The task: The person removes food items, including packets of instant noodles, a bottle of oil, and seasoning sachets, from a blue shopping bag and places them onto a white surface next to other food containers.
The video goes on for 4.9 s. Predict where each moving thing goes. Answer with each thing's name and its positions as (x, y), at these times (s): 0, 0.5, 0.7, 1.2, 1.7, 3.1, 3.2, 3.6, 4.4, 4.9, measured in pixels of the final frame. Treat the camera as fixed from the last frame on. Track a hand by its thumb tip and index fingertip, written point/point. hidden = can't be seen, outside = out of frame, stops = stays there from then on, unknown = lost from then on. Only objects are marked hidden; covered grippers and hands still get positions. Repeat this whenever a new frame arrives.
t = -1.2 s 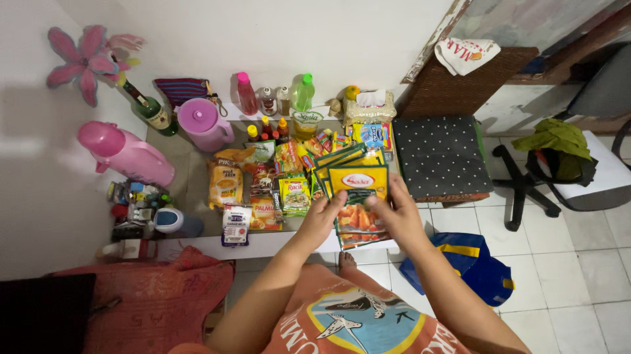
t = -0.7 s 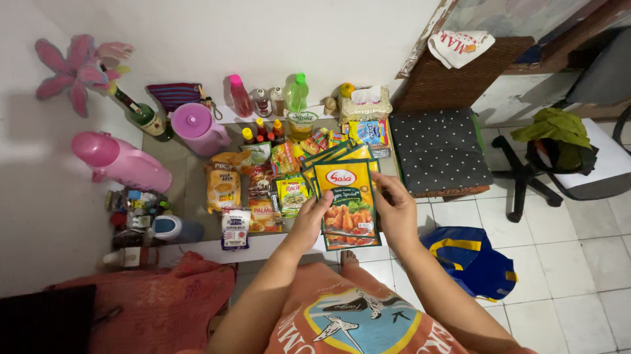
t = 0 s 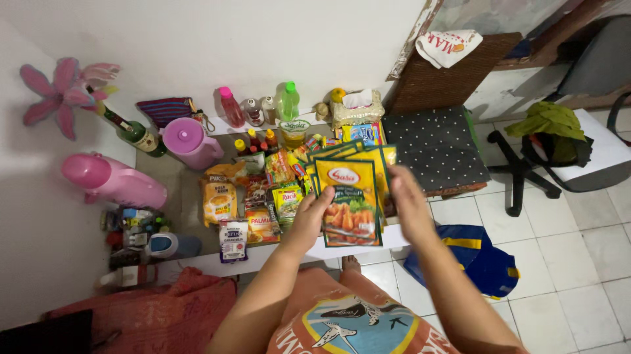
stack of yellow Sasa seasoning flour packets: (349, 199) (348, 192) (352, 195) (348, 191) (353, 195) (347, 233) (347, 247) (333, 263) (324, 227) (324, 212)
left hand: (328, 192)/(339, 196) (331, 183)/(339, 185) (339, 188)/(344, 190) (329, 186)/(341, 190) (338, 188)/(340, 197) (330, 231)/(317, 214) (323, 236)/(318, 224) (311, 253)/(309, 246) (299, 224)/(305, 220) (307, 225)/(298, 221)
right hand: (393, 180)/(391, 163) (363, 191)/(381, 167) (365, 196)/(372, 183) (424, 169)/(434, 157) (399, 179)/(399, 171) (359, 221)/(371, 195) (354, 233)/(368, 210) (334, 251)/(339, 227) (331, 226)/(339, 192) (323, 225)/(320, 216)

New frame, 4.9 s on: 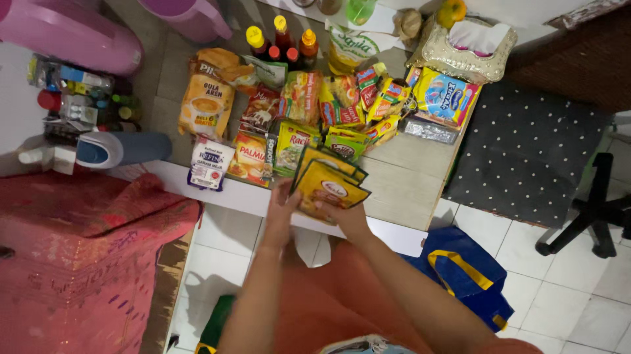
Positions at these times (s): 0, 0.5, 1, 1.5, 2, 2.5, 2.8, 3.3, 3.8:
stack of yellow Sasa seasoning flour packets: (328, 187) (297, 195) (291, 200) (313, 227) outside (242, 296) (202, 251) (208, 247) (194, 257)
green and yellow Sajiku seasoning sachets: (345, 147) (345, 147) (339, 158) (346, 169) (265, 340) (216, 273) (176, 222) (185, 217) (167, 229)
yellow and green Racik seasoning sachets: (295, 148) (295, 148) (295, 148) (295, 148) (295, 148) (295, 148) (295, 148) (280, 157) (270, 158)
left hand: (299, 196)/(291, 178) (310, 219)/(303, 191) (302, 221)/(294, 196) (303, 241)/(299, 211) outside/(275, 325) (241, 318)/(225, 280) (221, 268)/(209, 241) (223, 260)/(213, 238) (211, 270)/(200, 249)
right hand: (318, 207)/(322, 189) (342, 182)/(334, 159) (343, 167)/(354, 150) (356, 184)/(355, 170) (301, 343)/(282, 325) (317, 196)/(310, 189) (315, 162)/(320, 162) (297, 152)/(304, 157) (282, 156)/(283, 155)

